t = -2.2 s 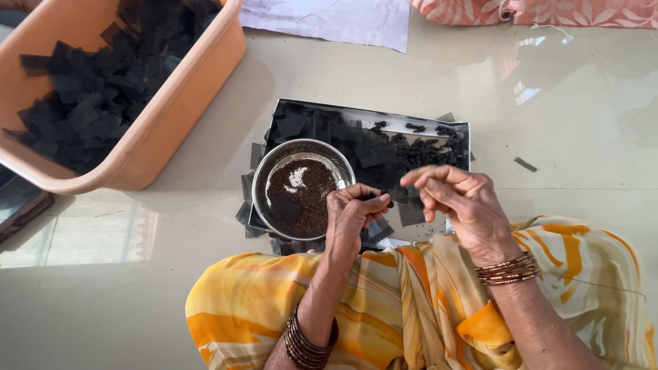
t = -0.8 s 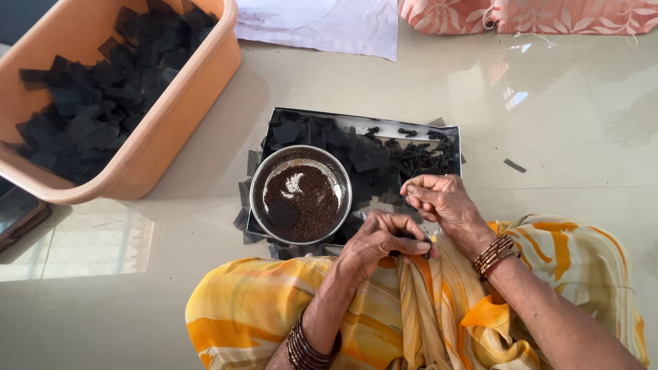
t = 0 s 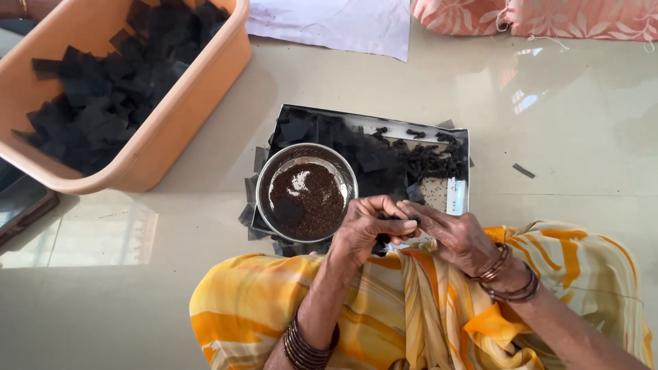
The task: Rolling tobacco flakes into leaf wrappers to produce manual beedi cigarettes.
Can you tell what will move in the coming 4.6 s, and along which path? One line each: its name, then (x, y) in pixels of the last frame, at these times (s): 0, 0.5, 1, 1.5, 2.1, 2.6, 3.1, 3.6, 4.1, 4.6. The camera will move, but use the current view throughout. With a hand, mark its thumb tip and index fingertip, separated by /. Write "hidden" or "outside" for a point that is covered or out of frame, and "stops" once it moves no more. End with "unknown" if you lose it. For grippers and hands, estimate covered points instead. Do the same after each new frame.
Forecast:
small black fabric bundle: (397, 220) (398, 222) (389, 209) (395, 217) (398, 219) (394, 215) (396, 216) (396, 215) (394, 215) (395, 202)
left hand: (411, 224)/(403, 219) (408, 226)/(409, 218) (389, 204)/(388, 201) (400, 218)/(399, 216) (406, 219)/(404, 217) (401, 214)/(400, 214) (402, 215)/(397, 209) (402, 214)/(406, 206) (406, 214)/(408, 208) (398, 201)/(397, 198)
right hand: (433, 229)/(407, 204) (445, 242)/(417, 221) (511, 200)/(515, 199) (422, 239)/(405, 205) (434, 192)/(425, 197) (472, 197)/(455, 195) (427, 231)/(399, 200) (432, 233)/(412, 217) (421, 232)/(417, 212) (481, 199)/(478, 192)

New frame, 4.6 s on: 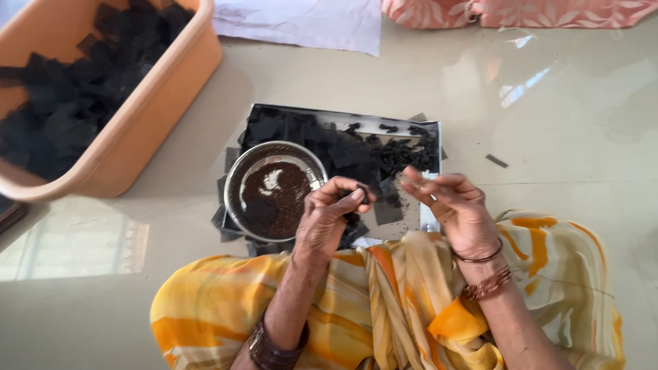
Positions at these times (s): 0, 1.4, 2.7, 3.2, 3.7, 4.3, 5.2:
small black fabric bundle: (357, 195) (351, 211) (362, 216) (363, 221) (351, 206) (346, 203) (372, 221)
left hand: (359, 194)/(359, 191) (366, 209)/(361, 211) (372, 221)/(366, 217) (373, 223)/(368, 224) (357, 203)/(352, 205) (353, 197)/(353, 198) (383, 222)/(377, 221)
right hand: (441, 189)/(437, 181) (394, 203)/(397, 198) (385, 215)/(384, 209) (393, 200)/(386, 194) (406, 208)/(394, 214) (383, 214)/(367, 222) (426, 200)/(417, 203)

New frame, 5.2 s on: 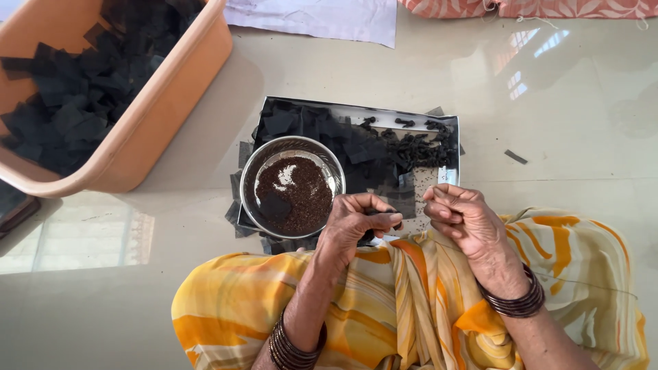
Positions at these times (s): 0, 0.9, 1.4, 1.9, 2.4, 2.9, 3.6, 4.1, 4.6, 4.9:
small black fabric bundle: (387, 216) (384, 211) (383, 211) (382, 208) (374, 202) (371, 206) (369, 203) (362, 203) (359, 203) (370, 198)
left hand: (398, 217)/(392, 216) (392, 212)/(390, 209) (389, 212)/(382, 205) (389, 210)/(392, 204) (376, 198)/(377, 194) (375, 205)/(375, 202) (377, 204)/(375, 201) (369, 202)/(367, 199) (364, 200)/(363, 198) (375, 197)/(372, 195)
right hand: (441, 195)/(431, 198) (440, 195)/(425, 172) (421, 235)/(389, 197) (426, 239)/(400, 212) (497, 191)/(499, 182) (607, 163)/(602, 157) (436, 170)/(427, 181) (427, 179)/(411, 188) (386, 226)/(381, 228) (451, 176)/(434, 153)

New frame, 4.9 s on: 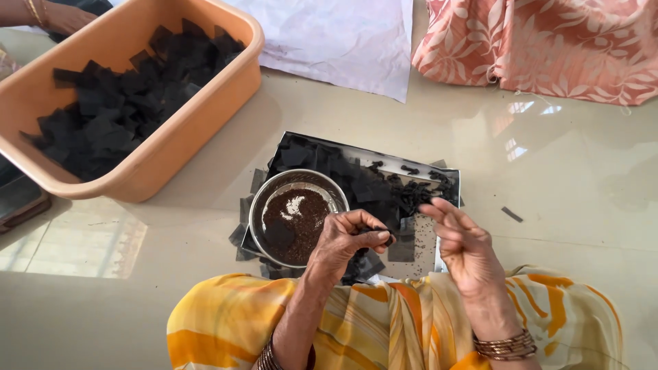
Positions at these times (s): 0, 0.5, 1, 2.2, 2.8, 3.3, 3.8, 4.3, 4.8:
small black fabric bundle: (380, 235) (384, 245) (387, 241) (376, 243) (389, 248) (382, 245) (379, 255) (377, 245) (384, 241)
left hand: (385, 234)/(382, 232) (389, 246)/(385, 235) (389, 241)/(392, 237) (386, 243)/(385, 243) (398, 254)/(402, 246) (397, 248)/(392, 245) (398, 264)/(395, 258) (394, 248)/(388, 246) (396, 243)/(394, 238)
right hand: (456, 223)/(441, 200) (420, 270)/(385, 224) (415, 270)/(388, 250) (488, 208)/(482, 202) (427, 233)/(425, 231) (436, 234)/(429, 227) (398, 206)/(397, 199) (422, 228)/(420, 226) (413, 244)/(407, 238)

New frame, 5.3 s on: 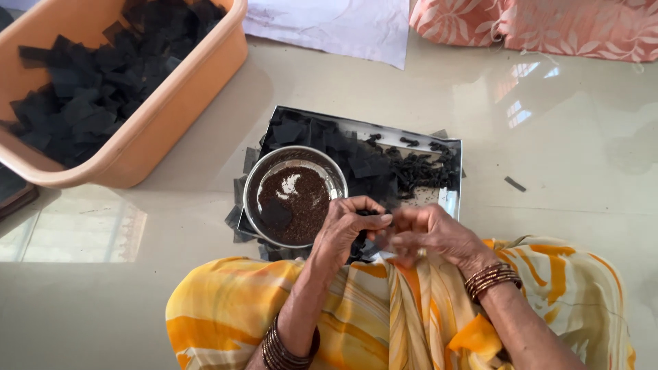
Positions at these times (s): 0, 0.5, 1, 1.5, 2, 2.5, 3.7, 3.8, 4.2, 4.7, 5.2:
small black fabric bundle: (374, 215) (374, 206) (383, 217) (387, 223) (393, 231) (386, 216) (390, 236) (393, 237) (384, 217) (388, 232) (375, 218)
left hand: (389, 217)/(384, 217) (385, 209)/(380, 207) (395, 223)/(393, 218) (396, 225)/(396, 219) (398, 234)/(398, 223) (388, 214)/(388, 210) (398, 238)/(398, 231) (400, 243)/(400, 238) (390, 216)/(388, 212) (401, 235)/(399, 234) (390, 224)/(384, 219)
right hand: (399, 236)/(385, 218) (427, 204)/(413, 209) (417, 185)/(411, 194) (466, 230)/(457, 220) (429, 248)/(398, 216) (445, 224)/(436, 214) (432, 250)/(396, 220) (432, 247)/(394, 219) (446, 214)/(439, 196) (470, 215)/(461, 225) (518, 195)/(512, 185)

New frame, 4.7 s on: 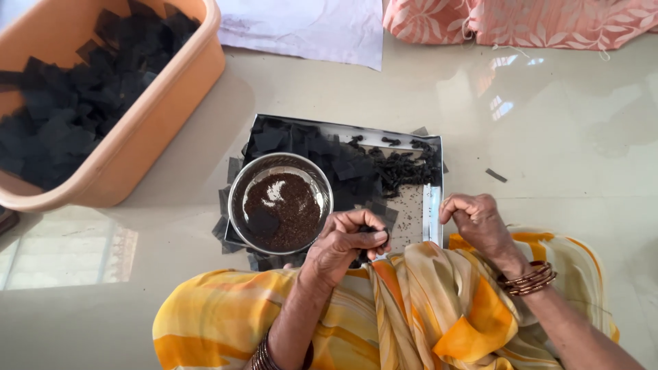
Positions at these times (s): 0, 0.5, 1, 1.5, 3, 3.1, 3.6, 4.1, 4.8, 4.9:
small black fabric bundle: (370, 232) (357, 219) (361, 218) (364, 221) (366, 219) (368, 218) (362, 214) stops
left hand: (383, 234)/(381, 233) (372, 224)/(366, 220) (377, 223)/(376, 218) (380, 223)/(378, 221) (384, 220)/(380, 218) (383, 220)/(380, 217) (373, 213)/(367, 216) stops
right hand: (451, 209)/(443, 219) (496, 186)/(491, 177) (398, 198)/(399, 194) (403, 215)/(398, 209) (396, 223)/(388, 218) (394, 223)/(387, 222) (398, 226)/(388, 230) (414, 216)/(404, 223) (398, 223)/(393, 229) (407, 215)/(399, 220)

